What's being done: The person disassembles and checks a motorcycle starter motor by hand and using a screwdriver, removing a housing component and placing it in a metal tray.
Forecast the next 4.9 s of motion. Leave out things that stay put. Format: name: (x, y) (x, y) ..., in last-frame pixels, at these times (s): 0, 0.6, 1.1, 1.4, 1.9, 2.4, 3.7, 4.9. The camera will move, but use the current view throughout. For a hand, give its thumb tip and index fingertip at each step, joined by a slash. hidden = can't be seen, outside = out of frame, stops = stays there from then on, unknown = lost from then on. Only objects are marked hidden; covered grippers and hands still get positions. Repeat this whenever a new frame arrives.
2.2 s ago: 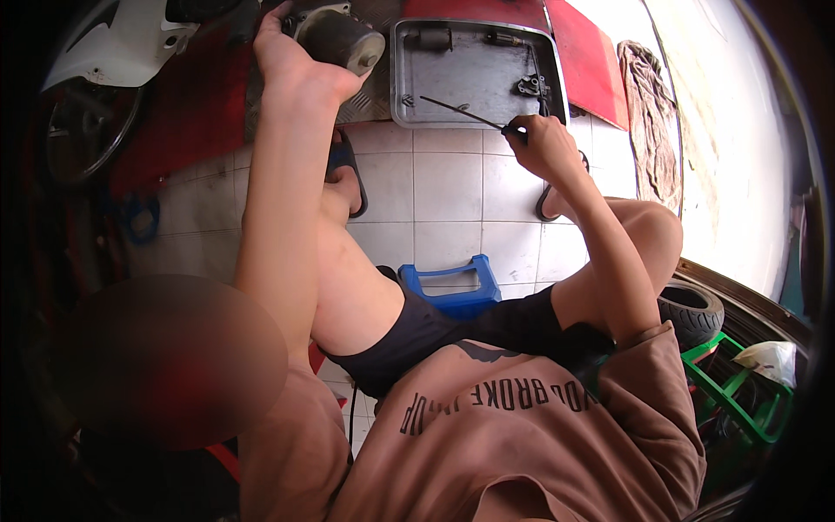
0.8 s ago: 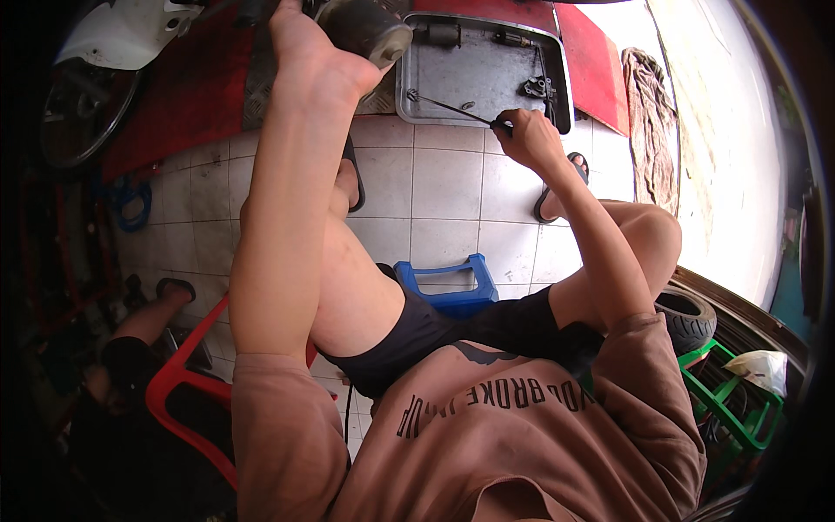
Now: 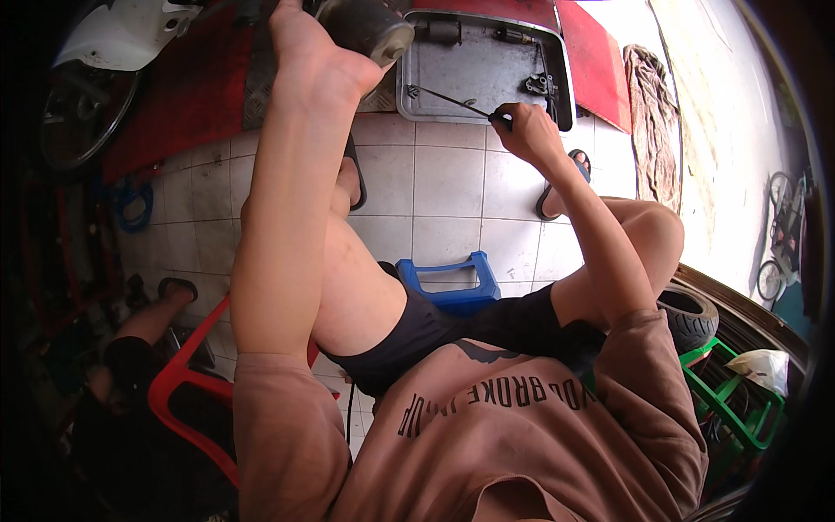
cylindrical metal starter motor: (365, 27) (369, 27) (356, 15) (349, 12) (353, 6) (351, 16) (358, 7) outside
long screwdriver with blue handle: (478, 112) (479, 108) (511, 68) (523, 48) (507, 63) (497, 75) (503, 66) (557, 71)
left hand: outside outside outside (294, 6)/outside (297, 1)/outside (290, 11)/outside outside outside
right hand: (498, 121)/(498, 117) (497, 116)/(499, 113) (544, 100)/(546, 91) (574, 108)/(569, 93) (569, 131)/(561, 113) (568, 140)/(560, 122) (565, 127)/(569, 120) (596, 143)/(605, 134)

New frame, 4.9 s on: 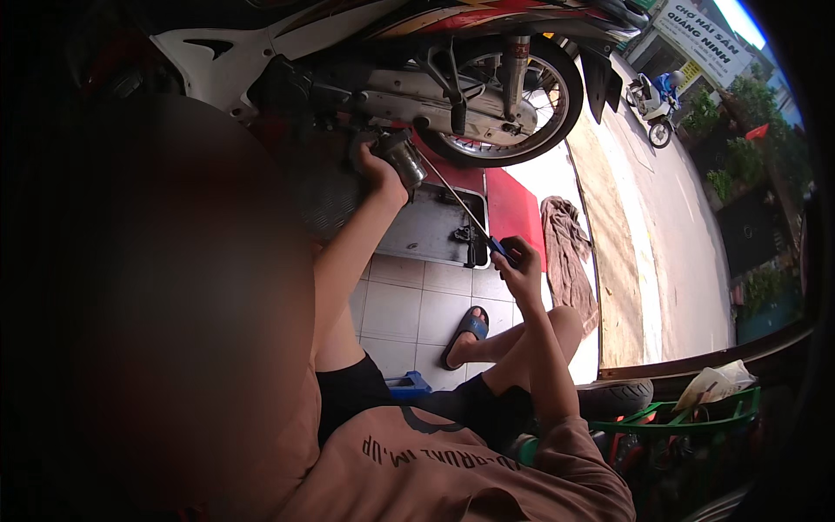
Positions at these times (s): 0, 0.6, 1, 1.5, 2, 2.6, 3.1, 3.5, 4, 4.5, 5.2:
cylindrical metal starter motor: (401, 158) (381, 181) (379, 186) (374, 184) (380, 186) (383, 185) (381, 185) (375, 186) stops
long screwdriver with blue handle: (470, 214) (436, 231) (429, 235) (426, 231) (430, 234) (430, 235) (425, 239) (426, 233) (419, 235) stops
left hand: (364, 142)/(386, 132) (350, 165)/(368, 159) (348, 169)/(365, 164) (343, 167)/(362, 162) (350, 163)/(370, 162) (362, 161)/(377, 162) (357, 161)/(377, 163) (347, 163)/(375, 165) (353, 158)/(371, 163) stops
right hand: (494, 255)/(500, 250) (456, 262)/(462, 265) (451, 260)/(450, 270) (447, 258)/(448, 263) (447, 266)/(452, 268) (450, 270)/(452, 274) (448, 267)/(442, 278) (447, 264)/(446, 271) (441, 270)/(447, 264) (447, 266)/(441, 276) (441, 262)/(444, 269)

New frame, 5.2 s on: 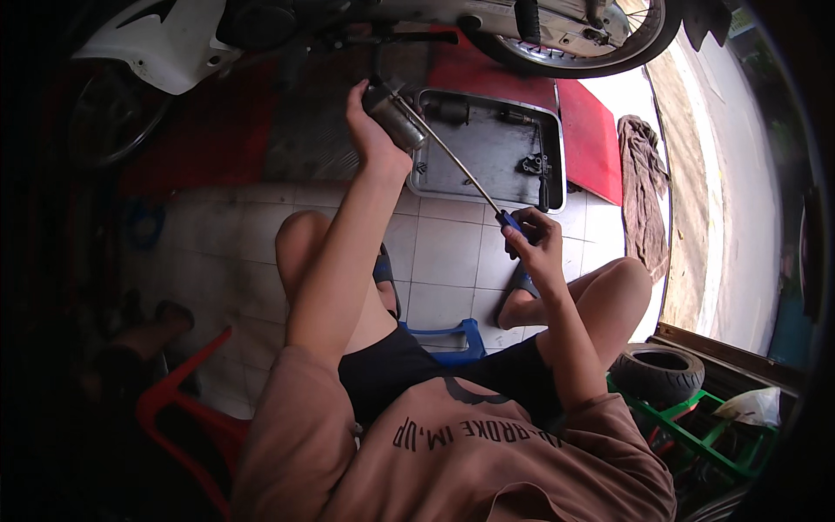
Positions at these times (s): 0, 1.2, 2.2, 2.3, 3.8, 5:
left hand: (360, 83)/(399, 86) (357, 86)/(396, 87) (364, 86)/(402, 89) (364, 86)/(402, 90) (371, 86)/(399, 93) (380, 87)/(408, 94)
right hand: (503, 223)/(508, 228) (510, 217)/(508, 226) (521, 215)/(514, 231) (519, 216)/(512, 233) (510, 228)/(518, 221) (501, 230)/(505, 230)

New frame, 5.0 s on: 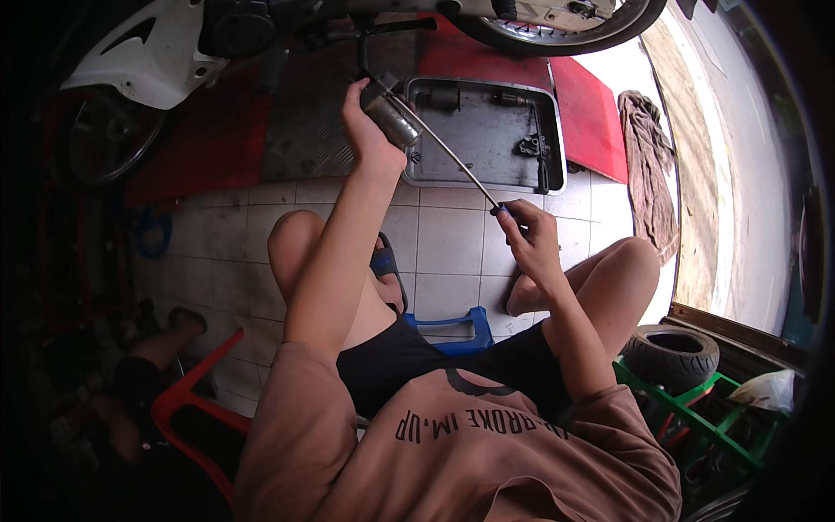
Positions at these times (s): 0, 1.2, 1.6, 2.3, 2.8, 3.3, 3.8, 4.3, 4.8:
right hand: (495, 215)/(500, 215) (502, 268)/(511, 268) (535, 213)/(529, 205) (514, 217)/(516, 195) (517, 215)/(517, 197) (518, 217)/(507, 211) (521, 212)/(519, 198) (521, 223)/(517, 226) (511, 220)/(511, 218)

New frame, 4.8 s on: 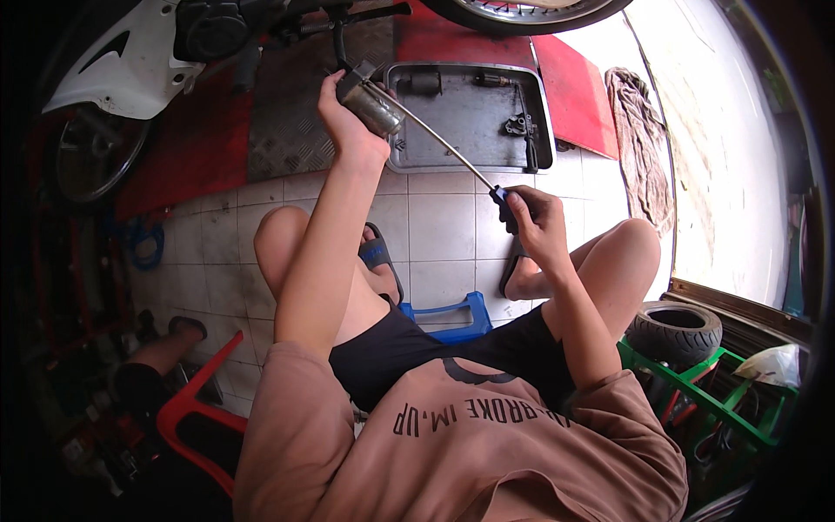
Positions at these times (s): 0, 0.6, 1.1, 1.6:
right hand: (499, 202)/(500, 200) (493, 204)/(499, 193) (506, 212)/(497, 231) (499, 197)/(498, 212)

